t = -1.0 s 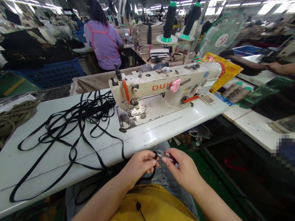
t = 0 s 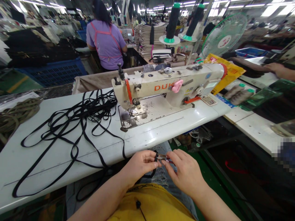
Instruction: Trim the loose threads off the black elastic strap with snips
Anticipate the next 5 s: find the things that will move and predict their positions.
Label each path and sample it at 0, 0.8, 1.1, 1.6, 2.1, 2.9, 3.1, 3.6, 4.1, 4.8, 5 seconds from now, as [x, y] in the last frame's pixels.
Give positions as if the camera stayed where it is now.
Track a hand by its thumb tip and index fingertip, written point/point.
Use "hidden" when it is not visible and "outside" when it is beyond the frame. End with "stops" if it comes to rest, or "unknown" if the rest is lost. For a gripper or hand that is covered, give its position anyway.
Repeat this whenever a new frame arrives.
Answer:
right hand: [165, 159]/[167, 161] [165, 159]/[168, 163] [164, 159]/[167, 162] [164, 160]/[167, 162] [161, 159]/[166, 167] [167, 150]/[171, 160] [165, 154]/[171, 162] [164, 160]/[167, 163] stops

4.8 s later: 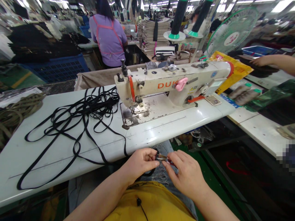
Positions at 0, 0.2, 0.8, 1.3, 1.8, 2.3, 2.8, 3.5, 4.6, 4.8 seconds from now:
pink-handled thread snips: [165, 158] [165, 159] [164, 160] [165, 159] [163, 158] [162, 161] [177, 152] [169, 152] [171, 158] [174, 154]
left hand: [164, 163]/[161, 158] [163, 163]/[161, 158] [162, 162]/[160, 159] [161, 161]/[155, 149] [160, 166]/[161, 150] [159, 170]/[162, 151] [159, 170]/[160, 149] [158, 173]/[159, 153] [155, 160]/[156, 163] [154, 159]/[154, 162]
right hand: [166, 160]/[169, 164] [165, 160]/[169, 164] [162, 158]/[168, 168] [162, 158]/[167, 166] [160, 160]/[167, 166] [159, 162]/[167, 168] [169, 152]/[175, 158] [160, 152]/[163, 159] [162, 156]/[161, 160] [160, 154]/[161, 157]

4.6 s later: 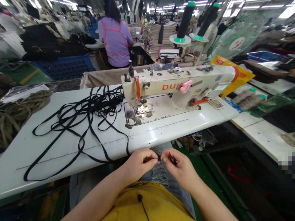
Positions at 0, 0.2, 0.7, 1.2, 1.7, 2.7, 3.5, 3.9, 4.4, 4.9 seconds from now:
black elastic strap: [159, 158] [157, 158] [157, 150] [163, 151] [164, 151] [164, 145] [166, 147] [170, 156] [168, 154] [165, 155]
pink-handled thread snips: [173, 159] [177, 155] [179, 149] [190, 145] [195, 144] [210, 141] [210, 142] [209, 141] [199, 145] [181, 149]
left hand: [157, 160]/[158, 163] [156, 159]/[156, 162] [153, 153]/[154, 159] [151, 155]/[152, 159] [150, 154]/[150, 158] [141, 150]/[142, 152] [146, 153]/[150, 151] [161, 163]/[160, 161] [158, 162]/[159, 158] [157, 159]/[157, 156]
right hand: [164, 157]/[163, 161] [163, 155]/[163, 157] [169, 148]/[168, 150] [180, 142]/[182, 143] [185, 142]/[187, 142] [197, 139]/[201, 138] [198, 139]/[203, 139] [198, 139]/[201, 139] [186, 142]/[190, 139] [177, 149]/[175, 147]

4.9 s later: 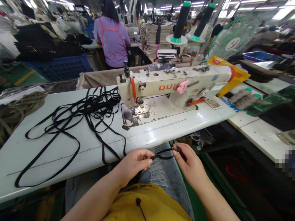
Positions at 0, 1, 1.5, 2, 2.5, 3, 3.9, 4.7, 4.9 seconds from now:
black elastic strap: [162, 157] [146, 153] [155, 159] [158, 160] [158, 157] [156, 158] [154, 161] [150, 159] [149, 157]
pink-handled thread snips: [179, 150] [172, 164] [171, 162] [174, 155] [173, 153] [172, 158] [169, 164] [170, 160] [167, 158]
left hand: [154, 161]/[155, 157] [129, 148]/[135, 145] [149, 160]/[151, 162] [153, 161]/[154, 163] [156, 158]/[156, 163] [155, 159]/[156, 160] [152, 161]/[154, 163] [150, 160]/[150, 163] [150, 158]/[152, 157]
right hand: [174, 150]/[172, 148] [162, 164]/[161, 168] [162, 162]/[159, 163] [163, 155]/[164, 160] [163, 153]/[162, 151] [162, 158]/[159, 151] [160, 159]/[156, 161] [157, 160]/[157, 163] [157, 157]/[157, 160]

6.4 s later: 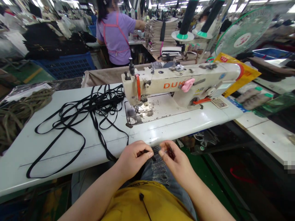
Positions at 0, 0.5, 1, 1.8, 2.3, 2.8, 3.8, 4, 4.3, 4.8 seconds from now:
black elastic strap: [148, 152] [149, 153] [149, 152] [150, 153] [154, 154] [157, 156] [158, 157] [156, 161] [156, 167] [156, 164]
pink-handled thread snips: [170, 152] [161, 156] [161, 158] [161, 153] [168, 157] [171, 156] [171, 161] [170, 161] [174, 152] [172, 154]
left hand: [152, 151]/[153, 155] [153, 151]/[153, 153] [153, 152]/[154, 152] [155, 153]/[156, 153] [151, 154]/[153, 152] [155, 157]/[158, 169] [161, 161]/[157, 161] [159, 161]/[156, 163] [161, 160]/[156, 160] [160, 152]/[155, 156]
right hand: [162, 150]/[162, 147] [160, 157]/[157, 156] [162, 159]/[166, 168] [165, 155]/[164, 159] [157, 157]/[160, 162] [161, 155]/[159, 153] [161, 158]/[158, 155] [160, 156]/[158, 159] [164, 151]/[165, 156] [163, 154]/[164, 159]

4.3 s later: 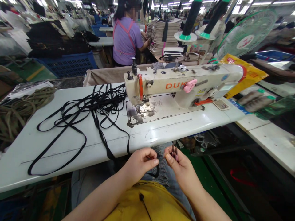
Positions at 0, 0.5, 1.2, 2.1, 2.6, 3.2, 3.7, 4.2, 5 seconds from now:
black elastic strap: [157, 168] [156, 165] [156, 153] [155, 157] [151, 165] [150, 162] [147, 160] [148, 158] [150, 160]
pink-handled thread snips: [174, 153] [173, 155] [176, 150] [171, 160] [166, 160] [168, 159] [170, 158] [179, 149] [163, 157]
left hand: [161, 161]/[156, 161] [160, 153]/[155, 157] [155, 158]/[159, 151] [155, 160]/[155, 157] [159, 168]/[159, 170] [158, 165]/[159, 167] [155, 163]/[152, 168] [153, 154]/[150, 161] [150, 162]/[154, 162]
right hand: [165, 152]/[166, 157] [164, 155]/[165, 160] [166, 150]/[167, 153] [161, 163]/[160, 172] [160, 162]/[165, 170] [160, 160]/[167, 168] [161, 161]/[169, 168] [169, 156]/[176, 164] [154, 156]/[149, 155]

